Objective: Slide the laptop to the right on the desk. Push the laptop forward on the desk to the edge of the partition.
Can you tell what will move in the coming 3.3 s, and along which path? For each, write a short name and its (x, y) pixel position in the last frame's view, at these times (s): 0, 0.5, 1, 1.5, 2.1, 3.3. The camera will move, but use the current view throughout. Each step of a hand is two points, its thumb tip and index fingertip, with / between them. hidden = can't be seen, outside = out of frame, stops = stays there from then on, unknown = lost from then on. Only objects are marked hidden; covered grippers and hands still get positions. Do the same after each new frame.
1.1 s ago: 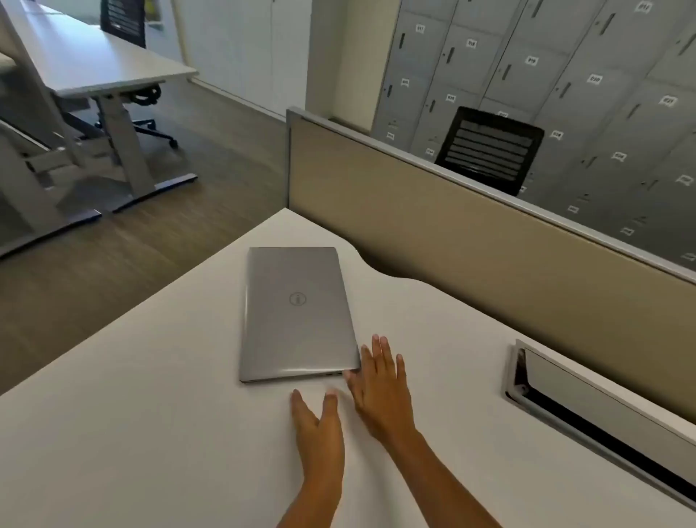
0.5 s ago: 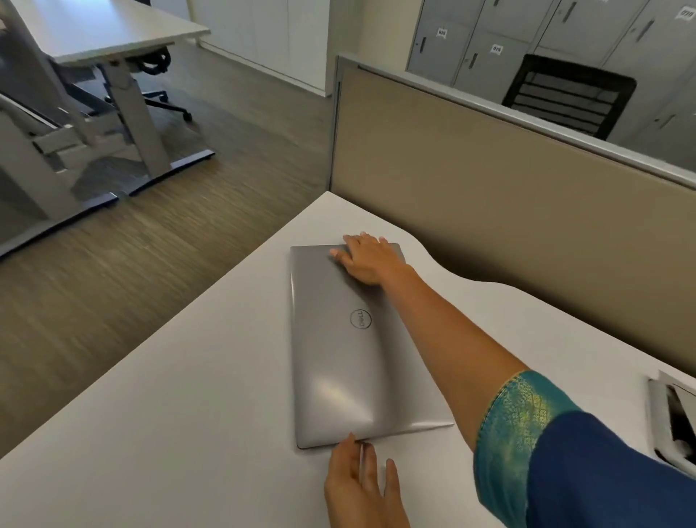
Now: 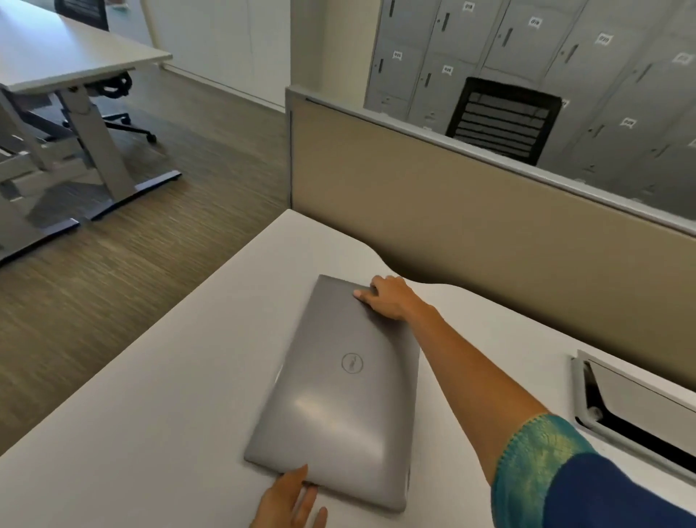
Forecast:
silver Dell laptop: (347, 379) outside outside outside outside outside
left hand: (311, 460)/(309, 454) outside outside outside outside outside
right hand: (356, 291)/(375, 296) (562, 485)/(570, 490) outside outside outside outside

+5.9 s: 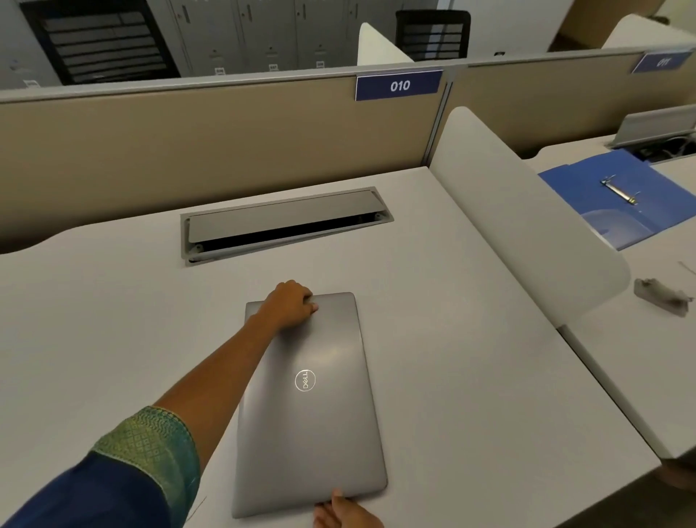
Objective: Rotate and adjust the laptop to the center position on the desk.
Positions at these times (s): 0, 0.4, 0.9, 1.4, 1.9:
silver Dell laptop: (308, 392) (291, 396) (307, 393) stops
left hand: (314, 305)/(304, 309) (234, 326)/(225, 332) (218, 399)/(215, 407) (220, 408)/(209, 411) (227, 404)/(186, 393)
right hand: (357, 491)/(358, 501) (372, 433)/(368, 433) (387, 355)/(387, 355) (383, 350)/(385, 349) (380, 338)/(391, 330)

